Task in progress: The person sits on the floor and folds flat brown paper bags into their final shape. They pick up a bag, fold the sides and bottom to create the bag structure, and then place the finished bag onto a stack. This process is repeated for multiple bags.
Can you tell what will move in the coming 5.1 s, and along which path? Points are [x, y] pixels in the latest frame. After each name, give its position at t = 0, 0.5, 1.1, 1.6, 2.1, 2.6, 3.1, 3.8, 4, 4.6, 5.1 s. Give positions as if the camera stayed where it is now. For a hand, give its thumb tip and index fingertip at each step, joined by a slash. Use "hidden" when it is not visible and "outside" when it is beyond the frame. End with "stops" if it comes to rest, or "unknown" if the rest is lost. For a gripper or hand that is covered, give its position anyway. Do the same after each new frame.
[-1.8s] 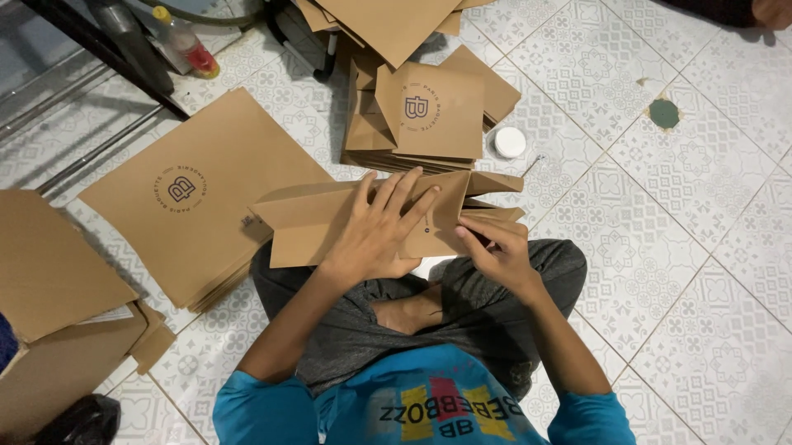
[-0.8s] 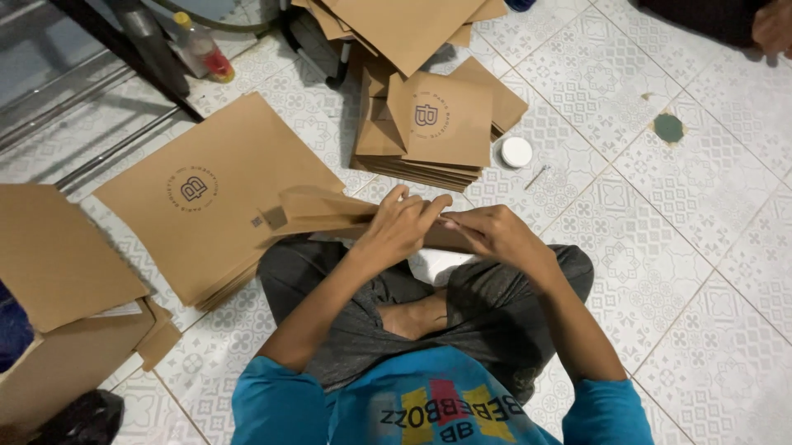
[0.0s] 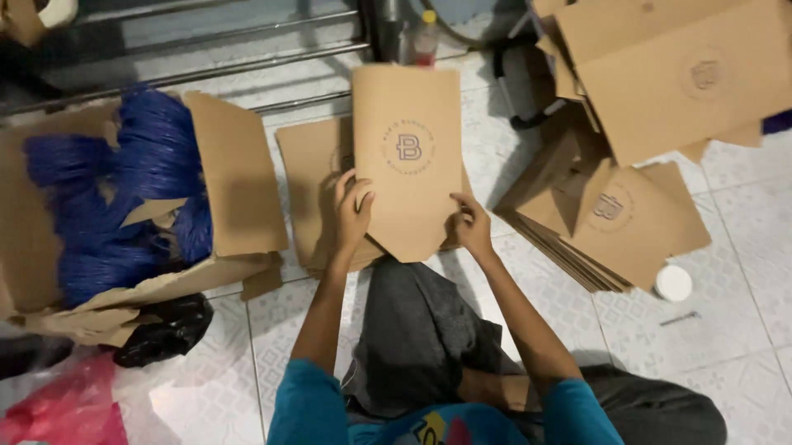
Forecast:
left hand: [370, 192]/[369, 181] [374, 239]/[380, 210] [372, 217]/[374, 202] [371, 183]/[367, 163] [394, 197]/[386, 191] [386, 179]/[389, 174] [385, 194]/[385, 191] [388, 253]/[394, 225] [391, 245]/[394, 223] [387, 217]/[394, 207] [380, 214]/[377, 207]
right hand: [458, 212]/[453, 192] [438, 231]/[430, 199] [443, 189]/[438, 184] [433, 183]/[429, 175] [396, 195]/[411, 158] [427, 180]/[422, 171] [417, 193]/[404, 177] [426, 254]/[419, 222] [431, 236]/[430, 220] [383, 225]/[392, 174] [432, 216]/[439, 175]

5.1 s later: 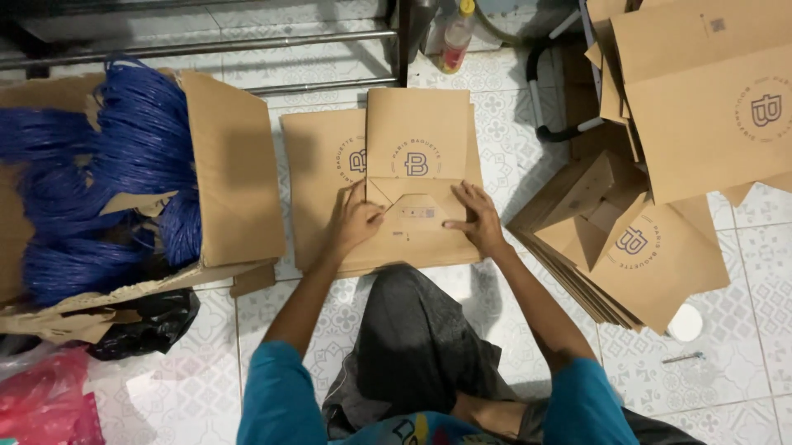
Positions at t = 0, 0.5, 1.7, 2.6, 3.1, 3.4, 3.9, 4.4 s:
brown paper bag with logo: [417, 163] [410, 153] outside [650, 258] [633, 251] [633, 248] [626, 242] [622, 240]
left hand: [384, 219]/[382, 211] [405, 197]/[366, 173] [709, 267]/[698, 194] [593, 222]/[576, 197] [585, 235]/[576, 211] [551, 262]/[583, 209] [541, 246]/[583, 208] [537, 234]/[575, 203]
right hand: [441, 229]/[453, 186] [433, 189]/[467, 162] outside [588, 245]/[601, 255] [622, 324]/[686, 309] [600, 309]/[639, 296] [601, 309]/[636, 290] [592, 310]/[630, 292]

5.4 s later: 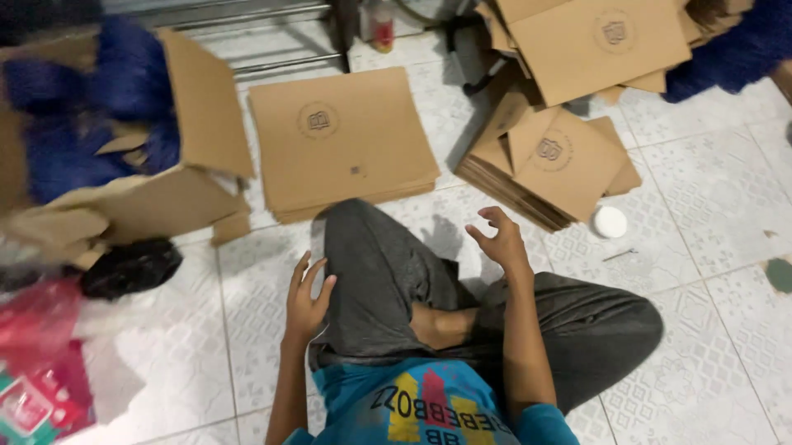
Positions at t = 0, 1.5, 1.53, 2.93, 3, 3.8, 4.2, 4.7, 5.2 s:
brown paper bag with logo: [339, 138] [344, 128] [344, 127] [333, 143] [333, 143] [340, 145] [341, 147] [359, 135] [353, 60]
left hand: [334, 278]/[327, 259] [291, 165]/[269, 164] [290, 164]/[270, 162] [269, 179]/[267, 177] [268, 180]/[267, 178] [277, 172]/[277, 168] [281, 163]/[271, 174] [297, 156]/[275, 149] [290, 117]/[271, 109]
right hand: [468, 229]/[480, 216] [409, 135]/[421, 129] [408, 135]/[420, 129] [404, 128]/[408, 119] [402, 129]/[407, 118] [407, 138]/[413, 132] [409, 137]/[416, 142] [416, 112]/[435, 110] [437, 99]/[446, 95]

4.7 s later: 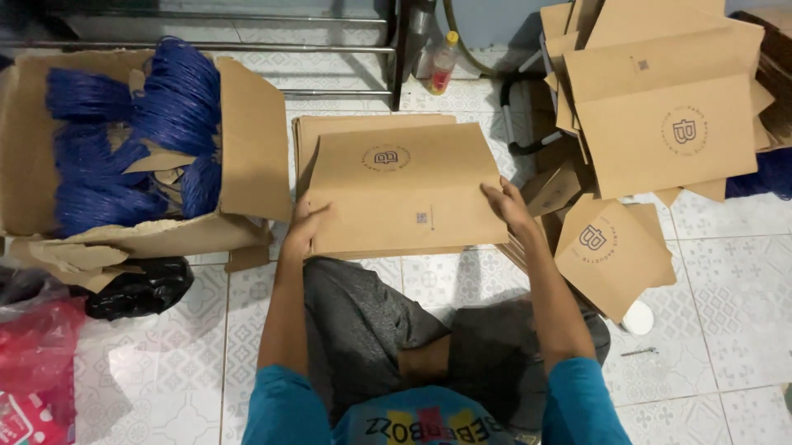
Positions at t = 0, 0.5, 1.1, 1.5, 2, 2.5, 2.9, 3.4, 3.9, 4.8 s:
brown paper bag with logo: [405, 188] [421, 125] [403, 177] [403, 180] [410, 192] [446, 272] [444, 257] [429, 273] [494, 335] [497, 331]
left hand: [336, 198]/[313, 183] [343, 175]/[324, 160] [342, 213]/[315, 207] [357, 220]/[351, 211] [398, 233]/[405, 231] [419, 288]/[416, 279] [342, 317]/[323, 246] [357, 310]/[337, 252] [433, 390]/[393, 307] [411, 321]/[383, 295]
right hand: [471, 181]/[489, 175] [501, 180]/[511, 177] [466, 212]/[487, 192] [404, 236]/[401, 224] [429, 238]/[418, 231] [471, 297]/[462, 292] [558, 272]/[554, 271] [551, 270]/[550, 265] [510, 262]/[511, 257] [537, 281]/[533, 274]

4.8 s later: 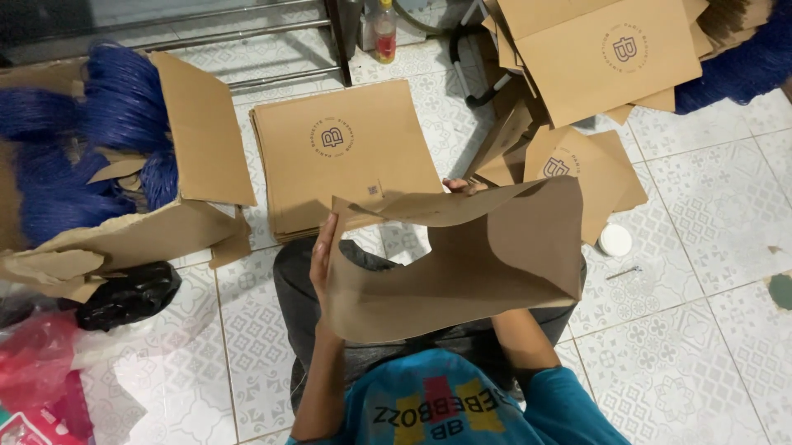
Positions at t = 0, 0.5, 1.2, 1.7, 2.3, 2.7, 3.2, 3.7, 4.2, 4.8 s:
brown paper bag with logo: [452, 260] [412, 255] [365, 209] [355, 248] [410, 238] [375, 227] [415, 225] [402, 229] [406, 222] [342, 135]
left hand: [360, 260]/[322, 235] [313, 269]/[307, 237] [339, 248]/[325, 218] [363, 245]/[355, 248] [315, 254]/[313, 257] [367, 238]/[363, 211] [267, 254]/[274, 251] [337, 238]/[342, 241] [270, 228]/[280, 226] [296, 245]/[317, 225]
right hand: [490, 211]/[487, 206] [485, 201]/[478, 195] [377, 200]/[378, 199] [397, 232]/[398, 232] [502, 200]/[518, 203] [458, 227]/[472, 224] [515, 210]/[538, 201] [479, 238]/[497, 225] [509, 206]/[550, 198] [401, 259]/[391, 257]

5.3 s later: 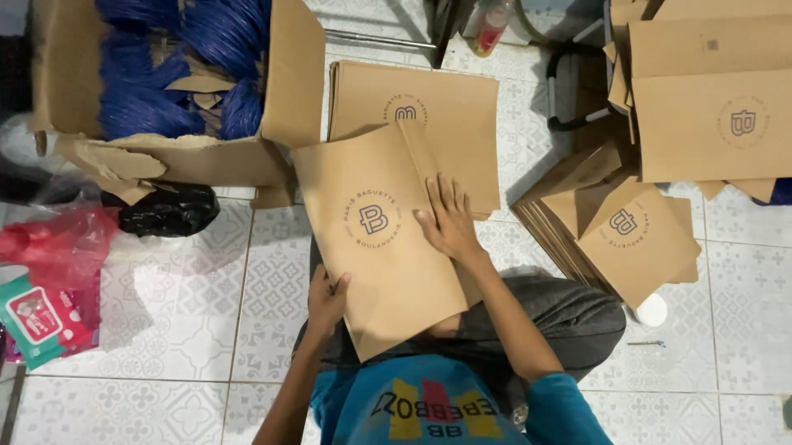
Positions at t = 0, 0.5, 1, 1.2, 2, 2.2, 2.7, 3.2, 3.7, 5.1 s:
brown paper bag with logo: [386, 235] [378, 241] [445, 193] [444, 191] [439, 239] [445, 248] [462, 229] [469, 209] [454, 216] [449, 229]
left hand: [347, 270]/[340, 269] [341, 276]/[330, 262] [375, 265]/[350, 252] [443, 252]/[442, 243] [355, 260]/[318, 230] [360, 279]/[321, 230] [370, 267]/[341, 204] [374, 253]/[357, 215] [381, 249]/[377, 227] [447, 242]/[451, 242]
right hand: [417, 218]/[423, 185] [448, 208]/[449, 204] [527, 188]/[532, 184] [558, 217]/[563, 217] [516, 267]/[531, 252] [526, 277]/[548, 250] [549, 277]/[581, 236] [548, 272]/[582, 241] [457, 257]/[464, 218] [465, 247]/[470, 248]

